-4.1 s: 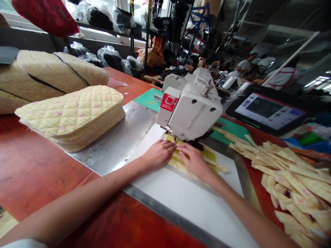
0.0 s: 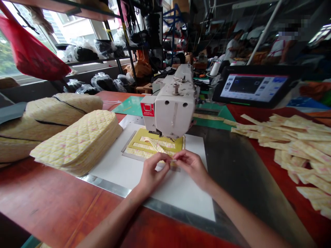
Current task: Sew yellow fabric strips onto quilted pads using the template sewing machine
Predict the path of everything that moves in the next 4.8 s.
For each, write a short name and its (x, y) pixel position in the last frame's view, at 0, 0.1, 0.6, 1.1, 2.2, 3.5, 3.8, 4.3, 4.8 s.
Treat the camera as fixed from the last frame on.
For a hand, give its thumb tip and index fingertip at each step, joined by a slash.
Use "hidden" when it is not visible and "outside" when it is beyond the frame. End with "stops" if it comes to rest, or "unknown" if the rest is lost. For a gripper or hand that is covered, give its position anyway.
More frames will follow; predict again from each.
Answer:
yellow fabric strip: (159, 147) (159, 147) (160, 149) (161, 148) (158, 138) (158, 141) (157, 141) (157, 141) (159, 138)
left hand: (169, 162)/(171, 163) (170, 163)/(173, 163) (172, 163)/(173, 161) (174, 159)/(172, 161) (172, 151)/(172, 151) (164, 150)/(174, 148) (161, 150)/(173, 147) (163, 151)/(172, 148) (166, 146)/(172, 145)
right hand: (174, 161)/(175, 159) (174, 161)/(176, 159) (176, 158)/(175, 157) (175, 156)/(175, 158) (195, 144)/(189, 151) (180, 153)/(173, 148) (179, 153)/(172, 150) (179, 153)/(173, 151) (183, 150)/(177, 148)

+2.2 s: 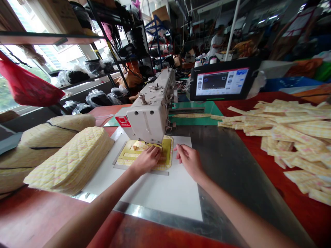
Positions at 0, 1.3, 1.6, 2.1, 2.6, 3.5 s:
left hand: (160, 156)/(161, 156) (152, 156)/(162, 152) (150, 156)/(161, 152) (151, 157)/(159, 153) (154, 152)/(160, 150) (154, 159)/(161, 154)
right hand: (176, 145)/(174, 153) (167, 156)/(161, 153) (166, 157)/(161, 155) (167, 157)/(161, 155) (171, 153)/(165, 151) (169, 156)/(169, 161)

